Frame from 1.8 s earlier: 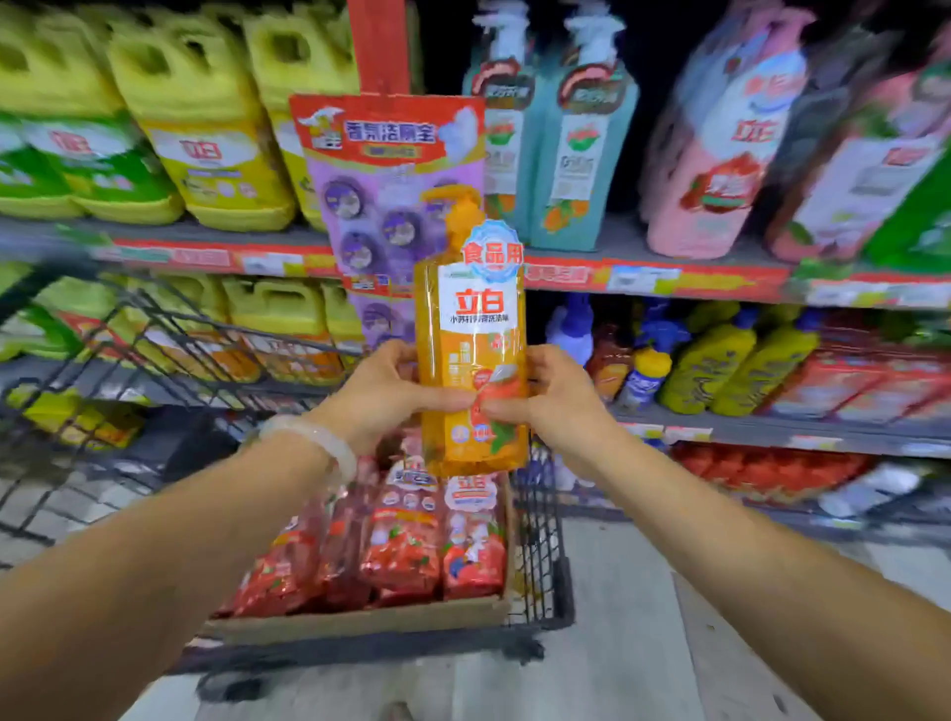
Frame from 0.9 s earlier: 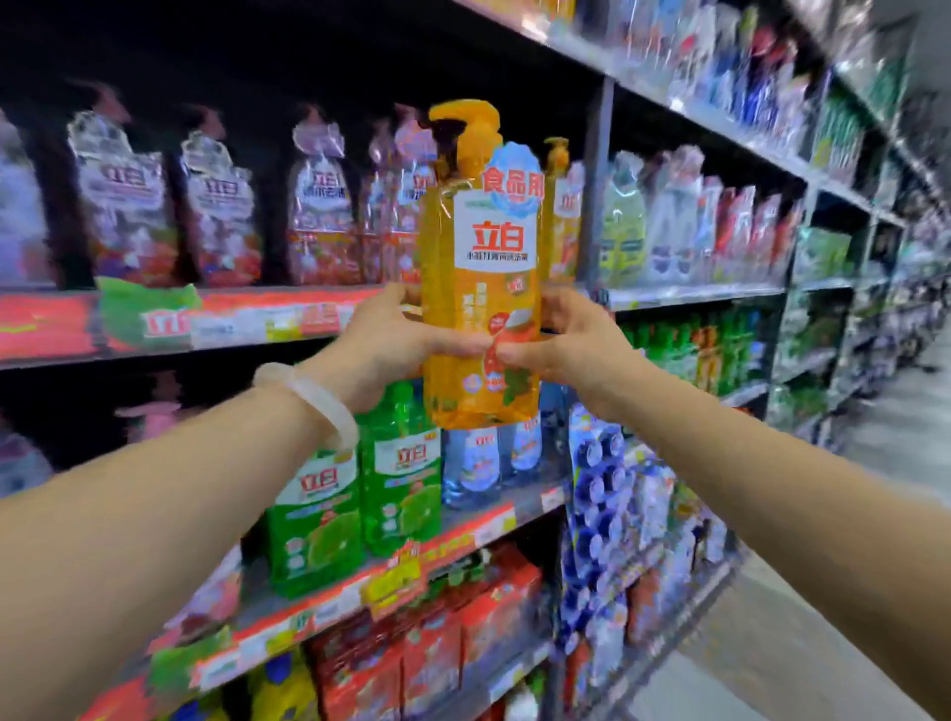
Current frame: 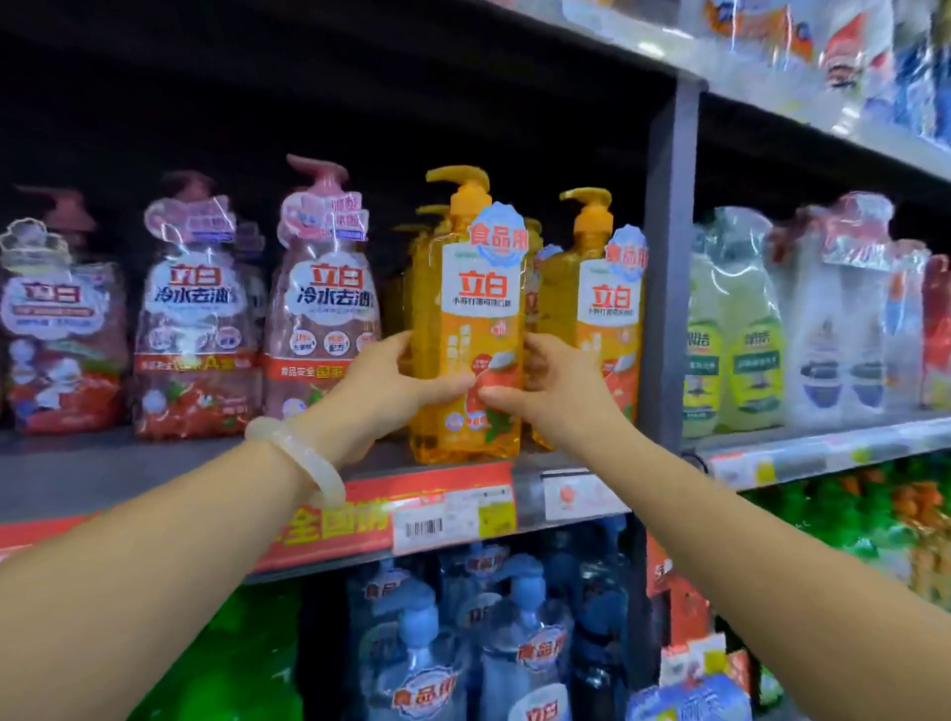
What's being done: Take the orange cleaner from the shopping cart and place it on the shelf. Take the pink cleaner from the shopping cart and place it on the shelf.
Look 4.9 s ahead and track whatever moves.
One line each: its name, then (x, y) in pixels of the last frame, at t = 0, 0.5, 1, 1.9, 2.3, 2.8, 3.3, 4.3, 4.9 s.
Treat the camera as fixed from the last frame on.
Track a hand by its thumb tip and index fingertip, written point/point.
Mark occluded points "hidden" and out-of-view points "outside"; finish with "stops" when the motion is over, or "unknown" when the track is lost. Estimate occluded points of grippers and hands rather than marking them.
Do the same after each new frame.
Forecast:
orange pump bottle of dish cleaner: (468, 330) (493, 330) (496, 330) stops
left hand: (474, 379)/(455, 346) (508, 382)/(457, 351) (509, 377)/(452, 347) (64, 634)/(27, 565) unknown
right hand: (473, 391)/(491, 348) (552, 402)/(632, 331) (555, 402)/(632, 333) (75, 694)/(99, 567) unknown

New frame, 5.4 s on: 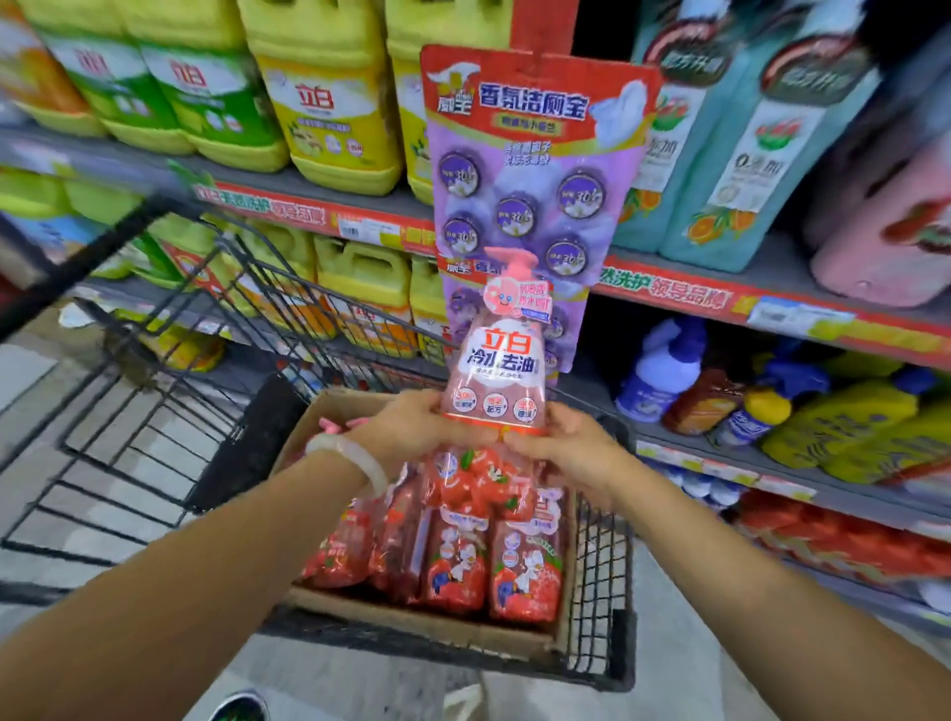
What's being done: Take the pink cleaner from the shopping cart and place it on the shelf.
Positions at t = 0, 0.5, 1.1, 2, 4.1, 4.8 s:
pink teardrop pump bottle with cherries: (495, 394) outside hidden hidden hidden hidden
left hand: (494, 443)/(487, 419) outside unknown
right hand: (500, 441)/(507, 415) outside unknown

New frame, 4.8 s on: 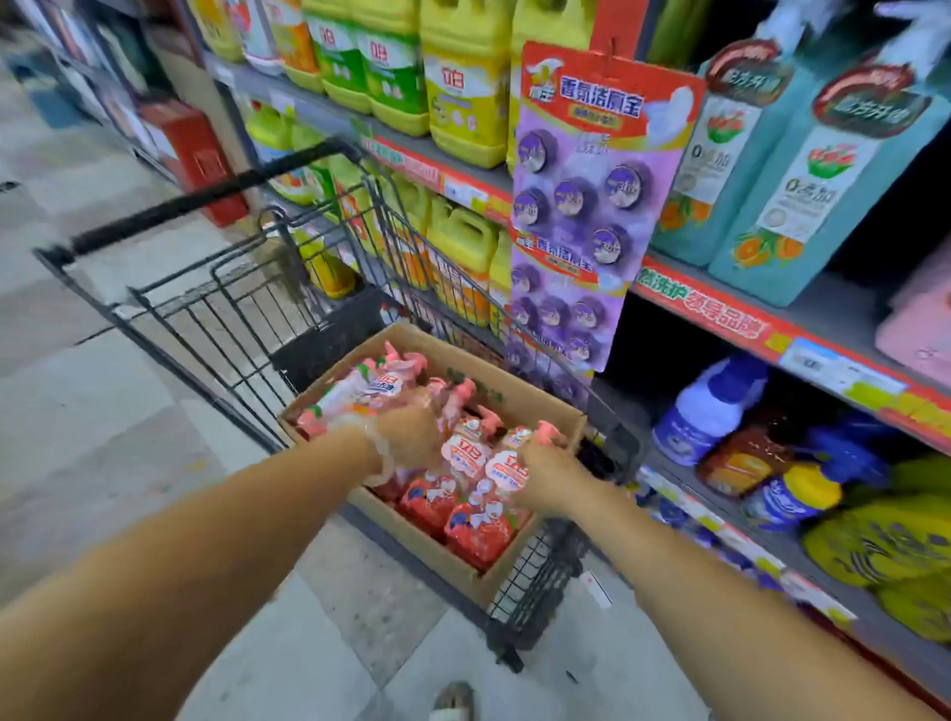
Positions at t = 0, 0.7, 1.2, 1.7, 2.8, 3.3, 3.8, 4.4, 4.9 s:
pink pump bottle with duck label: (498, 498) (505, 492) (497, 479) (479, 418) hidden hidden hidden hidden hidden
left hand: (469, 447)/(463, 423) (507, 511)/(481, 511) (500, 501)/(481, 499) (463, 459)/(456, 436) unknown
right hand: (502, 497)/(525, 489) (513, 501)/(506, 464) (493, 490)/(528, 459) (454, 425)/(482, 423) unknown

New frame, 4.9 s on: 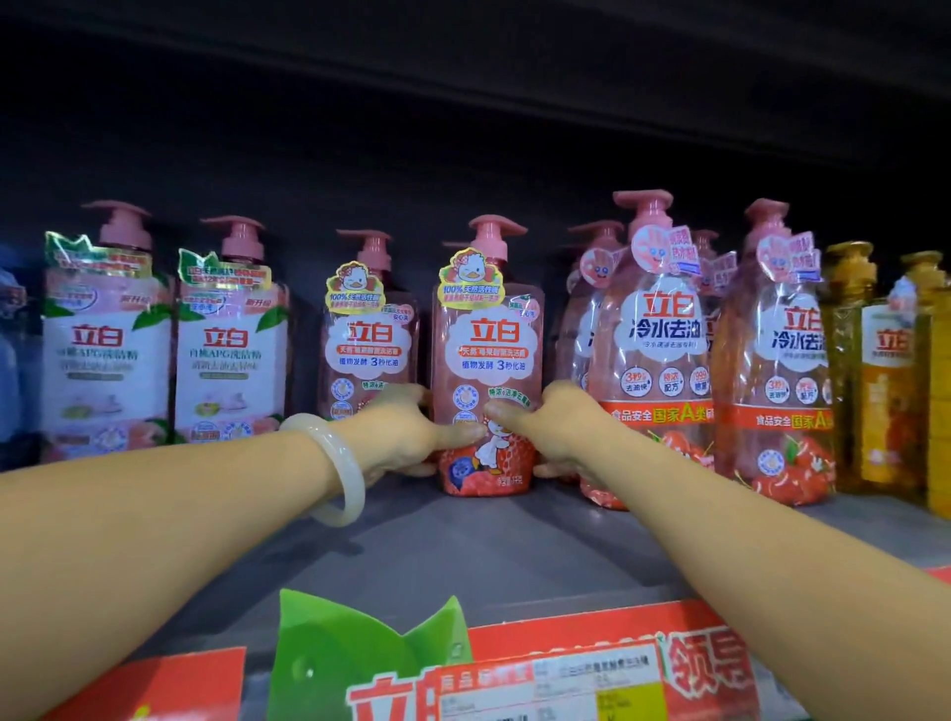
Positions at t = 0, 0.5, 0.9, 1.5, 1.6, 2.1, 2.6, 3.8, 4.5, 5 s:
left hand: (488, 427)/(462, 410) (481, 443)/(447, 416) (297, 481)/(253, 423) unknown
right hand: (478, 399)/(512, 410) (497, 417)/(534, 415) (321, 492)/(390, 441) unknown

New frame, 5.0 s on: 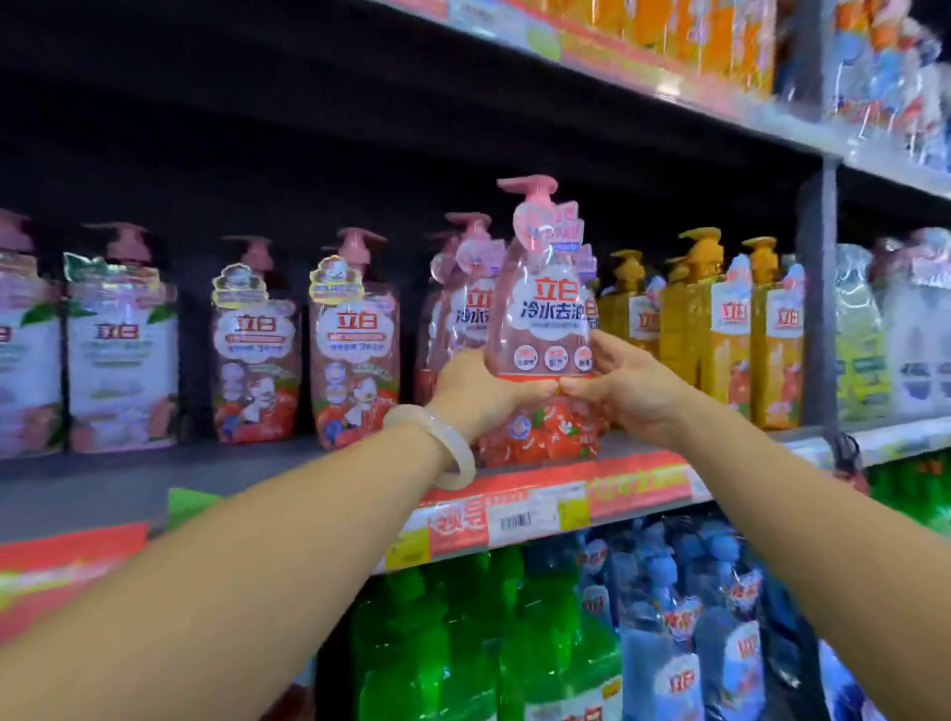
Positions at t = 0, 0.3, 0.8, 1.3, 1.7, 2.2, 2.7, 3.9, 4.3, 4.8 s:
pink teardrop pump bottle with cherries: (542, 339) (601, 343) (621, 341) (624, 334) stops
left hand: (560, 391)/(542, 366) (617, 405)/(596, 371) (628, 419)/(587, 371) (580, 435)/(553, 404) outside unknown
right hand: (556, 391)/(551, 345) (614, 383)/(613, 341) (635, 379)/(640, 352) (583, 387)/(585, 341) outside unknown

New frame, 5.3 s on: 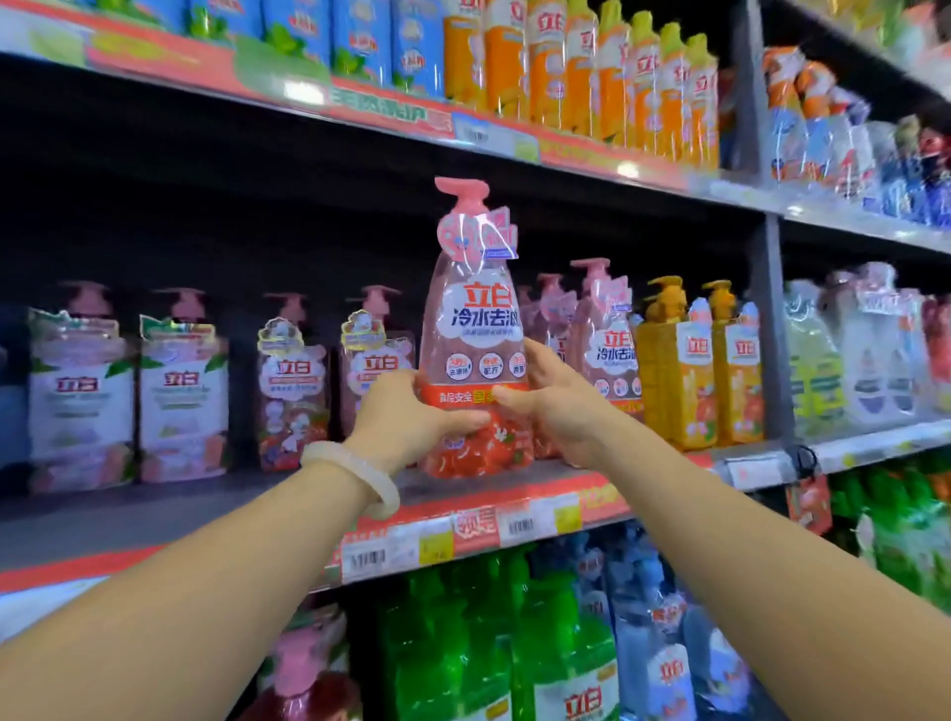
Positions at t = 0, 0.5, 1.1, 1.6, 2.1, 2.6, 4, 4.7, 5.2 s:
pink teardrop pump bottle with cherries: (474, 345) (492, 380) (518, 380) (518, 380) (516, 421) hidden hidden hidden hidden
left hand: (492, 422)/(467, 392) (504, 444)/(486, 412) (531, 437)/(503, 408) (529, 438)/(492, 416) (333, 547)/(306, 518) unknown
right hand: (489, 397)/(489, 349) (513, 414)/(528, 392) (537, 407)/(561, 408) (538, 408)/(561, 412) (297, 574)/(342, 521) unknown

